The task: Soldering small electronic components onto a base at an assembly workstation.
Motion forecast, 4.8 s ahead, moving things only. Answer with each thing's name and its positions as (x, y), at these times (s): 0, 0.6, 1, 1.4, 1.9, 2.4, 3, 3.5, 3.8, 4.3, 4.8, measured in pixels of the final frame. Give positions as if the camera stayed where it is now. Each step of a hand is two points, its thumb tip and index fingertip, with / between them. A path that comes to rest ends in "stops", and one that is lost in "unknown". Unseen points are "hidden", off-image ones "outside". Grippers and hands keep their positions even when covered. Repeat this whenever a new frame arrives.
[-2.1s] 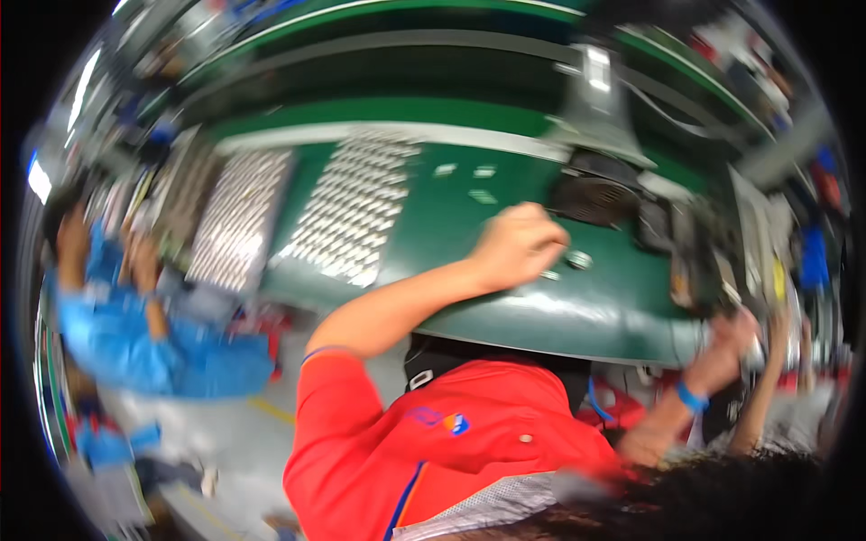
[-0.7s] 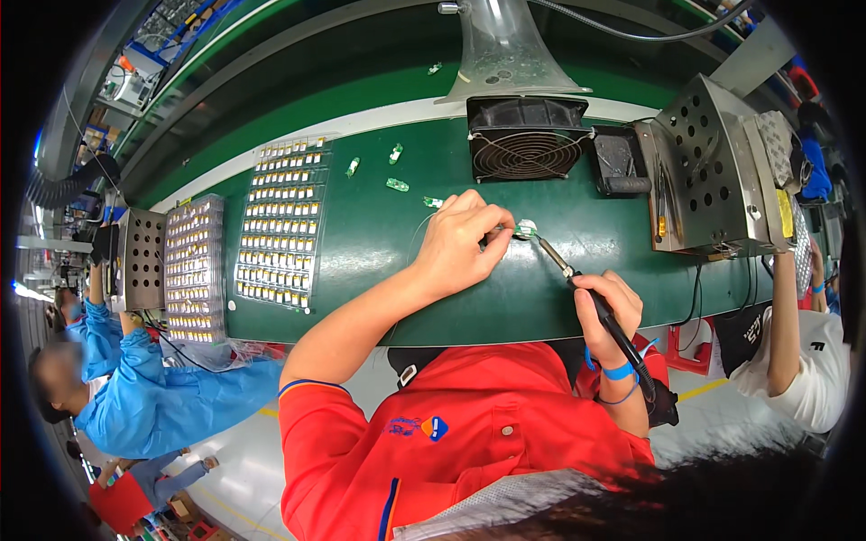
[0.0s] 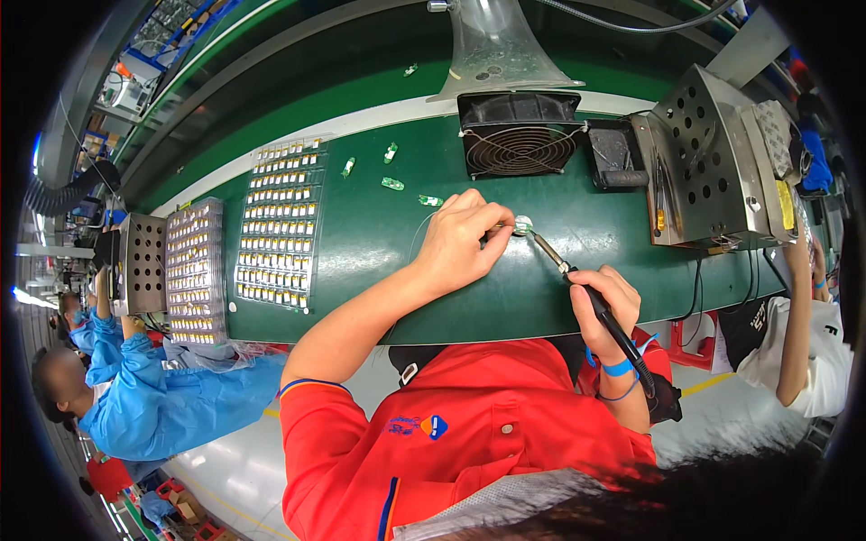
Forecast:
soldering iron: (590, 293) (591, 285) (591, 284) (587, 274) (588, 271) (590, 273) (564, 294) (589, 292) stops
small silver and yellow battery: hidden hidden hidden (314, 208) (338, 220) (366, 235) (521, 304) (516, 223) stops
thin solder wire: (419, 225) (333, 239) (311, 245) hidden hidden hidden hidden (427, 232) stops
left hand: (502, 230)/(506, 226) (418, 228)/(424, 220) (385, 231)/(383, 216) (310, 219)/(306, 211) (351, 219)/(349, 219) (370, 239)/(364, 233) (506, 299)/(511, 295) (516, 229)/(517, 222) (510, 229)/(508, 226) stops
right hand: (576, 285)/(576, 276) (578, 288)/(581, 275) (579, 280)/(579, 266) (584, 277)/(581, 263) (583, 272)/(580, 260) (588, 275)/(585, 259) (527, 308)/(541, 285) (579, 291)/(579, 267) (576, 293)/(575, 279) stops

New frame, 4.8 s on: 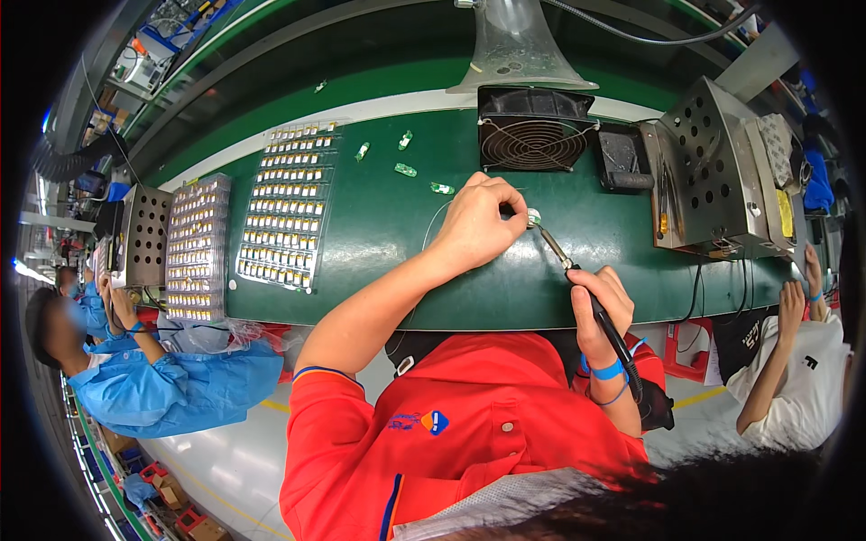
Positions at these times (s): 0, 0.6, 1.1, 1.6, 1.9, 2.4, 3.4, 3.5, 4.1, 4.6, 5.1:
soldering iron: (589, 291) (590, 292) (585, 292) (586, 292) (587, 290) (588, 294) (607, 250) (606, 247) (605, 263) (610, 265) (609, 281)
small green circuit board: hidden hidden hidden hidden hidden hidden hidden hidden (474, 222) (532, 219) (529, 219)
left hand: (518, 219)/(516, 219) (518, 219)/(518, 216) (519, 219)/(519, 217) (520, 219)/(518, 215) (520, 219)/(518, 215) (520, 219)/(518, 214) (277, 95)/(278, 94) (268, 105)/(270, 104) (459, 221)/(467, 210) (521, 225)/(533, 212) (510, 205)/(519, 195)
right hand: (576, 283)/(575, 272) (578, 284)/(579, 273) (575, 283)/(575, 272) (576, 282)/(576, 271) (576, 283)/(576, 272) (571, 285)/(573, 273) (602, 247)/(599, 233) (600, 249)/(598, 236) (598, 254)/(596, 238) (605, 254)/(606, 239) (608, 274)/(604, 261)

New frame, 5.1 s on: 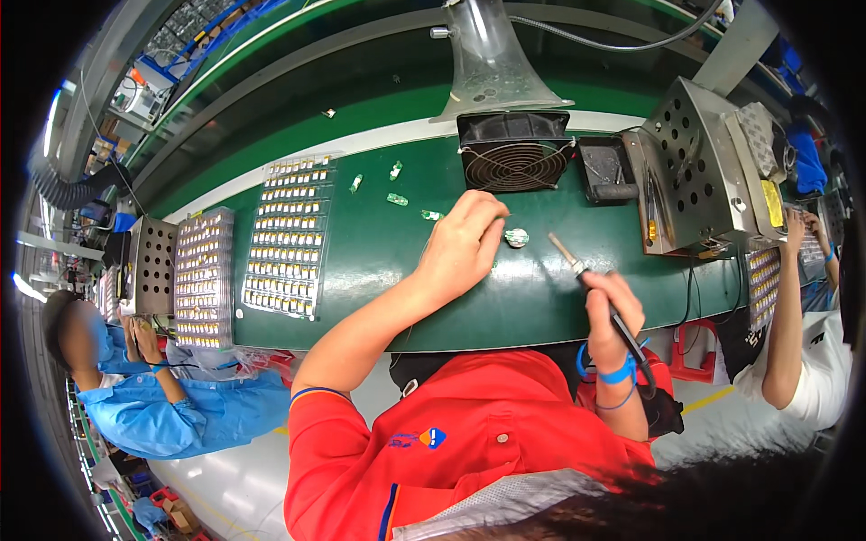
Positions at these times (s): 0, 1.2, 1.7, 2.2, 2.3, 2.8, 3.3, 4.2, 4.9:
soldering iron: (598, 292) (579, 301) (581, 296) (583, 280) (583, 279) (583, 277) (584, 276) (580, 276) (838, 244)
thin solder wire: (429, 241) (435, 245) (330, 313) hidden hidden hidden (236, 246) hidden hidden
left hand: (497, 227)/(505, 216) (507, 243)/(504, 235) (367, 205)/(363, 202) (325, 206)/(319, 206) (328, 203)/(320, 202) (313, 191)/(310, 191) (269, 204)/(265, 204) (322, 173)/(322, 174) outside
right hand: (597, 286)/(592, 274) (568, 297)/(568, 284) (580, 295)/(573, 284) (582, 278)/(574, 264) (581, 278)/(574, 264) (583, 277)/(573, 265) (582, 275)/(572, 262) (577, 272)/(572, 261) (841, 229)/(838, 233)

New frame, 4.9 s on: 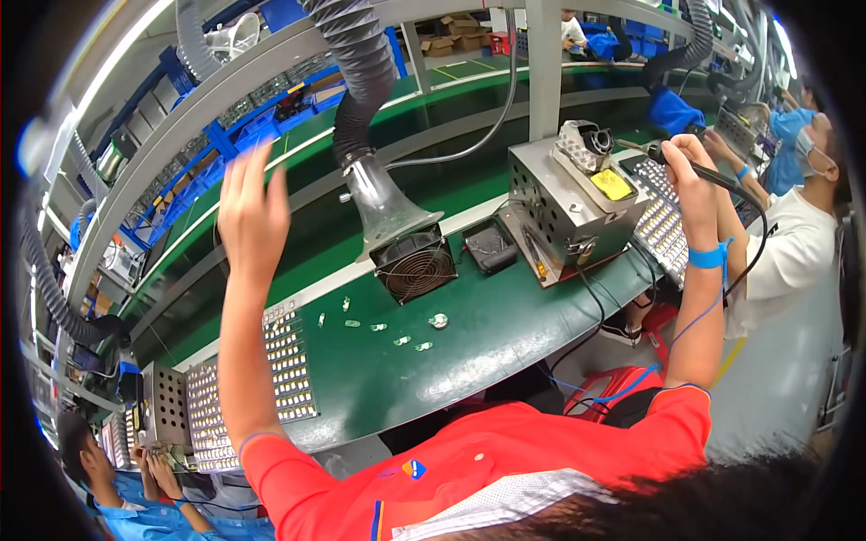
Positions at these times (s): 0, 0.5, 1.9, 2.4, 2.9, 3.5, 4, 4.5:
soldering iron: (673, 157) (620, 137) hidden hidden hidden hidden hidden hidden
clear plastic battery tray: (277, 368) (277, 368) (277, 368) (277, 368) (275, 381) (286, 386) (303, 396) (344, 428)
clear plastic battery tray: hidden hidden (282, 360) (285, 371) (275, 377) (286, 384) (306, 393) (347, 424)
left hand: (279, 175)/(272, 149) outside (276, 416)/(273, 398) (280, 420)/(276, 414) (269, 426)/(252, 418) (271, 434)/(255, 432) (277, 433)/(265, 430) (319, 469)/(319, 458)
right hand: (667, 143)/(667, 149) (596, 130)/(604, 136) (292, 289)/(289, 284) (290, 307)/(293, 297) (273, 306)/(277, 301) (293, 317)/(304, 316) (319, 343)/(323, 345) (355, 366)/(355, 364)

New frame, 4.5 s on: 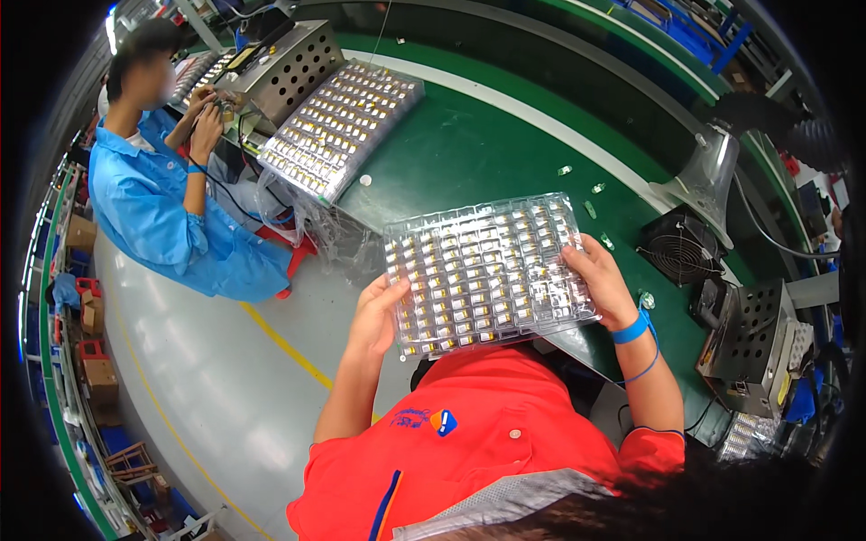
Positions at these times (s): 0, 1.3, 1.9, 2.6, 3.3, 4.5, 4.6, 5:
clear plastic battery tray: (487, 279) (490, 118) (492, 153) (501, 156) (512, 108) hidden hidden hidden
clear plastic battery tray: (487, 275) (491, 124) (493, 162) (499, 164) (508, 165) stops
thin solder wire: hidden hidden hidden hidden hidden (528, 46) (511, 64) (532, 95)
left hand: (406, 281)/(415, 268) (407, 134)/(420, 109) (427, 136)/(455, 122) (431, 133)/(422, 116) (416, 97)/(419, 87) (588, 65)/(585, 58) (558, 80)/(550, 73) (591, 129)/(591, 128)
right hand: (565, 248)/(555, 240) (573, 159)/(560, 140) (579, 193)/(555, 166) (558, 191)/(583, 174) (605, 170)/(612, 149) (649, 322)/(652, 311) stops

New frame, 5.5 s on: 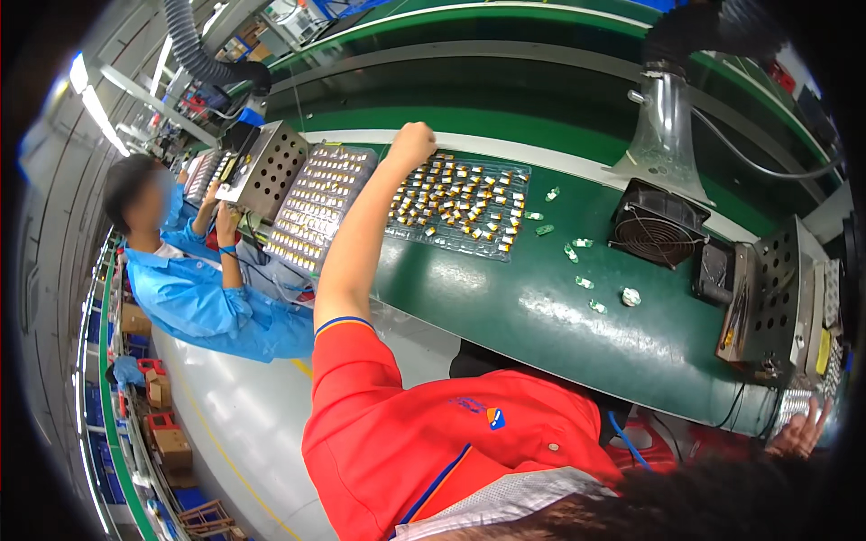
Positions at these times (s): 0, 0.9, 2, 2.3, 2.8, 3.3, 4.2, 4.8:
soldering iron: hidden hidden (669, 345) (670, 344) (665, 364) (652, 373) stops
small silver and yellow battery: hidden hidden (629, 344) (631, 338) (630, 294) stops
left hand: (434, 144)/(436, 143) (595, 286)/(598, 283) (622, 346)/(626, 341) (626, 341)/(628, 336) (627, 296)/(629, 289) stops

